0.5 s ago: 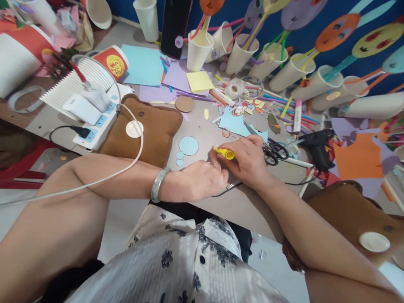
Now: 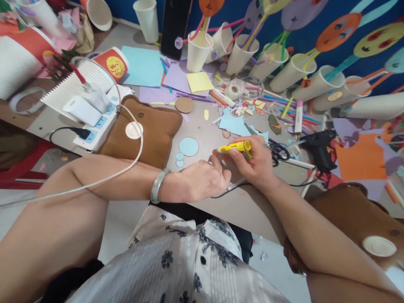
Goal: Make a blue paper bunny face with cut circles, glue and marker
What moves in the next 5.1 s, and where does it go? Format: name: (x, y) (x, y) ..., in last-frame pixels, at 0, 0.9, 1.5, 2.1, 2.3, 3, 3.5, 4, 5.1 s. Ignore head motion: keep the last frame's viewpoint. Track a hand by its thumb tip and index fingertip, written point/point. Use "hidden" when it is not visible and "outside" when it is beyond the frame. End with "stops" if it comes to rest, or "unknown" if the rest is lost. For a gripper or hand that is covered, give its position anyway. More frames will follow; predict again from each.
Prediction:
yellow glue stick: (235, 146) (228, 151) (229, 153) (232, 152) (228, 152) (230, 152) (227, 156) (228, 155) (236, 150)
right hand: (229, 149)/(228, 143) (221, 154)/(220, 150) (221, 154)/(223, 151) (223, 154)/(225, 150) (220, 154)/(223, 150) (221, 155)/(223, 150) (219, 156)/(221, 153) (221, 157)/(222, 153) (229, 153)/(228, 148)

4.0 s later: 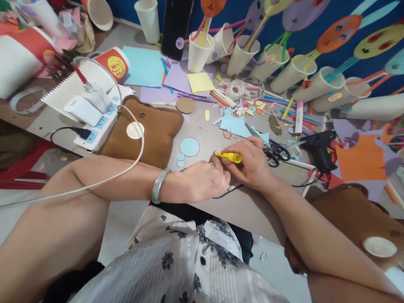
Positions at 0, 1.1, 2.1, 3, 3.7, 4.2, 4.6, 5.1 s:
yellow glue stick: (229, 156) (237, 151) (237, 150) (234, 152) (231, 154) (232, 153) (231, 153) (236, 150)
right hand: (222, 158)/(223, 153) (230, 153)/(229, 148) (229, 152)/(229, 147) (227, 154)/(227, 149) (223, 157)/(223, 151) (224, 156)/(225, 151) (223, 157)/(222, 152) (229, 152)/(227, 147)

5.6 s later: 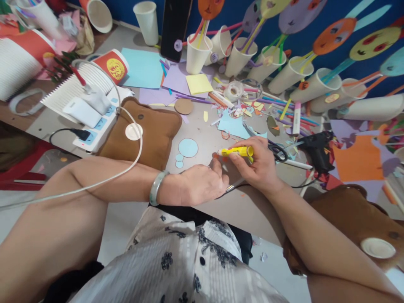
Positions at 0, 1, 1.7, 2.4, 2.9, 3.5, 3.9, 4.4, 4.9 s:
yellow glue stick: (237, 151) (251, 150) (246, 154) (247, 154) (246, 154) (267, 148) (265, 151) (266, 144) (270, 133)
small orange paper circle: hidden (225, 158) (225, 158) (225, 158) (225, 158) (238, 148) (236, 148) (237, 145) (237, 135)
left hand: (215, 178)/(219, 171) (216, 175)/(217, 171) (215, 178)/(221, 175) (214, 180)/(218, 178) (215, 181)/(216, 178) (239, 153)/(233, 153) (236, 151)/(231, 154) (234, 147)/(232, 148) (234, 139)/(230, 140)
right hand: (228, 154)/(227, 149) (241, 149)/(245, 148) (238, 155)/(239, 154) (234, 156)/(238, 154) (236, 156)/(240, 153) (262, 149)/(262, 144) (259, 152)/(261, 146) (262, 143)/(266, 141) (270, 138)/(269, 133)

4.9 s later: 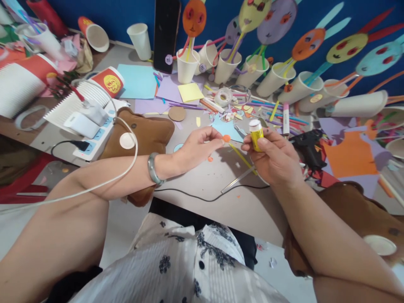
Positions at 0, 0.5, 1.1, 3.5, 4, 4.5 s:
yellow glue stick: (257, 135) (254, 138) (235, 141) (230, 140) stops
small orange paper circle: (227, 138) (227, 139) (227, 144) (182, 148) stops
right hand: (256, 139)/(256, 135) (243, 143)/(243, 137) (226, 143)/(226, 139) (179, 146)/(183, 151) stops

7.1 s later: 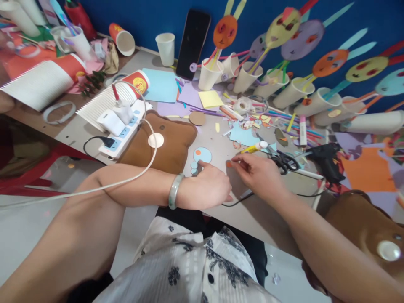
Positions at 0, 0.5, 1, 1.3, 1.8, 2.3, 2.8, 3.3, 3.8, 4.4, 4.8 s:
small orange paper circle: (229, 165) (228, 166) (230, 166) (237, 164) (252, 156) (257, 155) (258, 156) (257, 163) (254, 168) (253, 170) (253, 172)
left hand: (230, 198)/(213, 189) (231, 196)/(213, 185) (230, 181)/(213, 179) (230, 168)/(223, 166) (252, 164)/(249, 159) (250, 154)/(250, 156) (252, 155)/(251, 156) (254, 160)/(251, 162) (249, 166)/(244, 168) (247, 166)/(246, 172) (250, 169)/(243, 171)
right hand: (232, 162)/(231, 164) (232, 164)/(231, 164) (236, 165)/(233, 166) (240, 164)/(239, 165) (256, 158)/(256, 160) (265, 156)/(259, 154) (258, 157)/(254, 160) (254, 163)/(258, 168) (251, 167)/(256, 173) (251, 169)/(256, 174) (250, 172)/(256, 176)

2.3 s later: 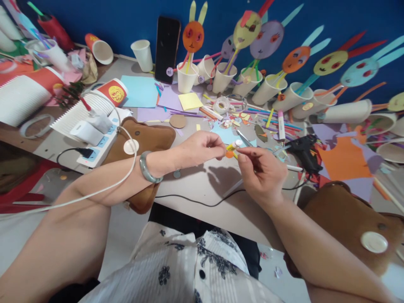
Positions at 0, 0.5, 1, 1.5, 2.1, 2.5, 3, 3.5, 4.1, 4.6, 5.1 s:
small orange paper circle: (230, 154) (231, 154) (230, 161) (227, 166) (226, 169) stops
left hand: (224, 153)/(222, 156) (225, 154)/(223, 156) (227, 159)/(224, 161) (223, 165)/(218, 168) (221, 165)/(219, 171) (223, 168)/(216, 171) (221, 166)/(219, 172) (221, 169)/(216, 171) (223, 169)/(216, 170) stops
right hand: (237, 154)/(233, 152) (231, 156)/(229, 159) (228, 162)/(233, 166) (224, 165)/(231, 171) (224, 168)/(230, 172) (224, 171)/(230, 174) (224, 170)/(229, 173) (224, 172)/(230, 175) (224, 171)/(231, 174) stops

